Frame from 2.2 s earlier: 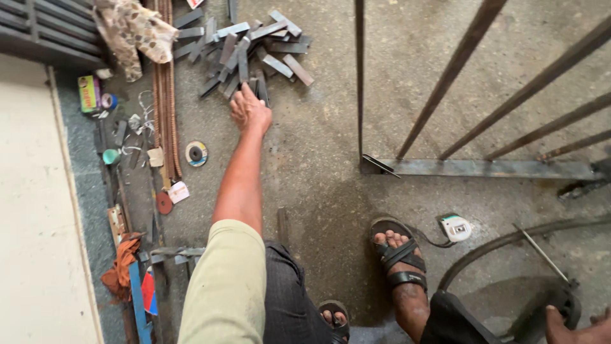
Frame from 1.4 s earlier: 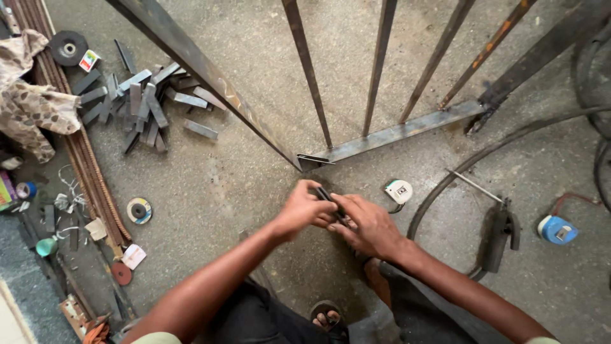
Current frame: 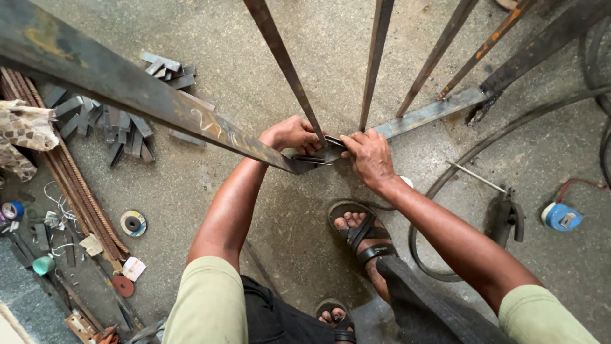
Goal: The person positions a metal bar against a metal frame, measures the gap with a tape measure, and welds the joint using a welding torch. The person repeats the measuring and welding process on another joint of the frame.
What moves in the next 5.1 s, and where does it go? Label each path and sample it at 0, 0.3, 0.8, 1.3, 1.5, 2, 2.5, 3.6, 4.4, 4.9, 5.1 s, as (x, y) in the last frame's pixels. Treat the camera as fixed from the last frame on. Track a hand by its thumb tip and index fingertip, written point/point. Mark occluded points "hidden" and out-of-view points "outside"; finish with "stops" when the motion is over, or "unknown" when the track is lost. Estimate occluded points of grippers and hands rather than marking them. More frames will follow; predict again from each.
pair of short flat metal bars: (334, 142) (342, 146) (339, 150) (339, 149) (337, 150) (338, 152) (339, 150) (341, 153) stops
white and green tape measure: (407, 183) (402, 186) (394, 192) (393, 213) (387, 234) hidden hidden (427, 192) (439, 184) stops
left hand: (317, 138)/(325, 137) (324, 136)/(325, 140) (321, 140)/(319, 140) (317, 142)/(325, 139) (317, 145)/(325, 140) (320, 145)/(324, 143) (318, 142)/(324, 140) (325, 147)/(330, 144) stops
right hand: (343, 154)/(341, 138) (349, 159)/(354, 134) (389, 205)/(400, 178) (401, 228)/(384, 209) (385, 259)/(378, 219) outside outside (423, 199)/(424, 190) (424, 192)/(425, 184) stops

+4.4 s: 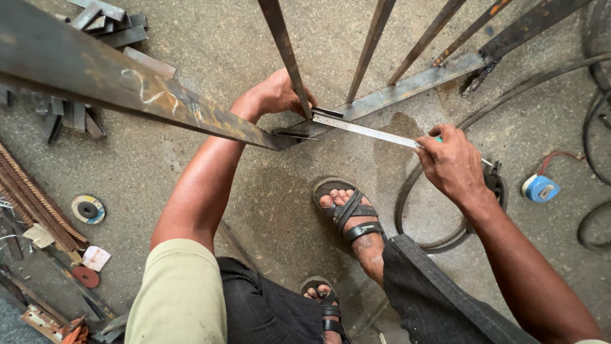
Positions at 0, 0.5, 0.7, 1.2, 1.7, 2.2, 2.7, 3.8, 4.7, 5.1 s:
white and green tape measure: (434, 143) (431, 145) (432, 144) (432, 144) (431, 145) (361, 226) (327, 230) (322, 224) stops
right hand: (418, 152)/(418, 143) (415, 154)/(416, 144) (415, 153)/(416, 143) (415, 154)/(416, 144) (414, 154)/(415, 144) (352, 221)/(351, 216) (319, 210)/(316, 206) (313, 206)/(313, 206) stops

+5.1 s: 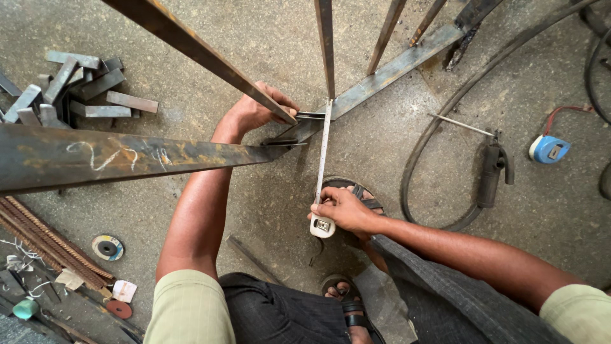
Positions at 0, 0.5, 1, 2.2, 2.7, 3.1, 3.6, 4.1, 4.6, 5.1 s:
white and green tape measure: (322, 226) (361, 202) (430, 208) stops
black welding electrode holder with cable: (492, 174) (492, 174) (491, 162) (493, 113) (475, 107) (472, 103) (465, 107) (457, 104) (477, 102) (468, 104)
partly used welding electrode: (462, 124) (462, 124) (462, 124) (463, 53) (448, 52) (446, 50) (442, 47) (433, 54) (444, 47) (441, 52)
right hand: (314, 207)/(315, 208) (360, 188)/(360, 161) (481, 180)/(508, 164) (460, 132)/(534, 80) (451, 128)/(505, 73) (453, 126)/(504, 70) (450, 128)/(491, 69) (453, 132)/(477, 72) (456, 128)/(499, 69) (459, 132)/(492, 71)

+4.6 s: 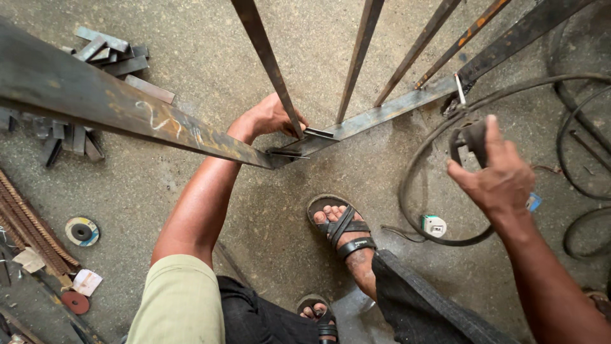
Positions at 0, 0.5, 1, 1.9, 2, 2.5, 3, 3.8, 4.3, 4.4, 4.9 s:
pair of short flat metal bars: (320, 134) (321, 133) (321, 132) (319, 128) (318, 127) (317, 128) (315, 123) (312, 114) (310, 108) (308, 110) (314, 109)
black welding electrode holder with cable: (472, 142) (463, 143) (476, 143) (481, 155) (484, 157) (471, 144) (477, 140) (477, 132) (477, 127) (472, 127) (489, 133)
partly used welding electrode: (460, 90) (455, 94) (464, 89) (462, 94) (460, 98) (458, 91) (467, 93) (470, 85) (471, 80) (466, 80) (478, 75)
left hand: (303, 127)/(305, 123) (303, 127)/(306, 123) (303, 125)/(307, 122) (302, 120)/(305, 116) (300, 119)/(304, 116) (300, 120)/(302, 116) (295, 114)/(298, 110) (286, 103)/(288, 94) (282, 95)/(289, 93) (286, 102)/(290, 96) (285, 99)/(290, 87)
right hand: (446, 164)/(486, 119) (447, 168)/(480, 120) (449, 162)/(494, 118) (463, 167)/(494, 137) (466, 168)/(498, 139) (445, 161)/(487, 119) (452, 161)/(496, 119) (453, 151)/(495, 108) (453, 149)/(498, 108) (451, 147)/(495, 106) (458, 156)/(507, 113)

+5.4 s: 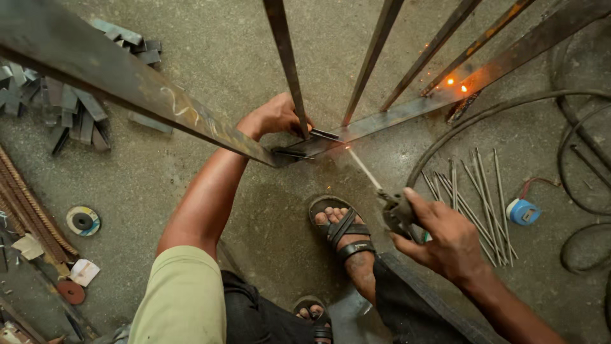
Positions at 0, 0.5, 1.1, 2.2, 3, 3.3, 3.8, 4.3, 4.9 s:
pair of short flat metal bars: (326, 136) (329, 138) (329, 135) hidden (326, 130) (330, 124) (336, 115) stops
black welding electrode holder with cable: (401, 215) (374, 199) (376, 193) hidden (399, 177) (363, 219) (527, 176) outside outside
partly used welding electrode: (365, 169) (347, 164) (345, 159) (352, 154) (354, 151) (334, 185) (469, 117) (563, 94) (556, 100)
left hand: (309, 128)/(311, 126) (314, 130)/(316, 129) (314, 127)/(315, 125) (293, 112)/(296, 110) (311, 122)/(312, 119) (312, 125)/(316, 122) (256, 110)/(257, 102) (196, 137)/(193, 126) (335, 228)/(333, 207)
right hand: (396, 237)/(407, 186) (378, 228)/(384, 181) (377, 224)/(383, 177) (373, 213)/(386, 163) (379, 210)/(392, 159) (376, 215)/(358, 199) (460, 193)/(492, 176) (457, 188)/(487, 165) (483, 195)/(512, 177)

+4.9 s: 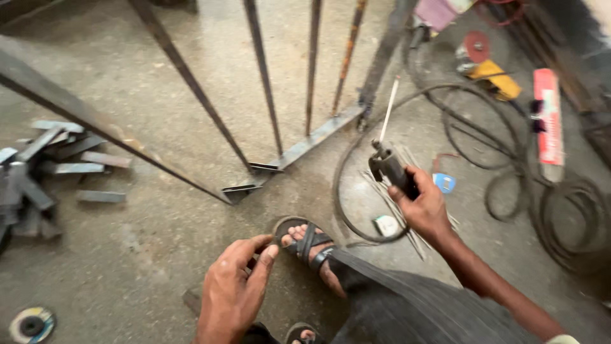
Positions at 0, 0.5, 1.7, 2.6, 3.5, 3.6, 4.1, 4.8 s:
black welding electrode holder with cable: (392, 172) (510, 193) (524, 307) (517, 303) stops
partly used welding electrode: (390, 109) (502, 117) (492, 262) hidden (539, 266) stops
left hand: (271, 248)/(267, 234) (307, 257)/(298, 246) (279, 278)/(268, 272) (282, 287)/(269, 280) (288, 282)/(277, 275) (291, 282)/(279, 275) (298, 294)/(286, 283) (334, 306)/(328, 288)
right hand: (390, 191)/(403, 171) (521, 165)/(486, 162) (513, 283)/(504, 281) (493, 247)/(496, 242) (428, 247)/(437, 240) (429, 246)/(438, 242) (429, 245)/(433, 241) (428, 241)/(431, 240)

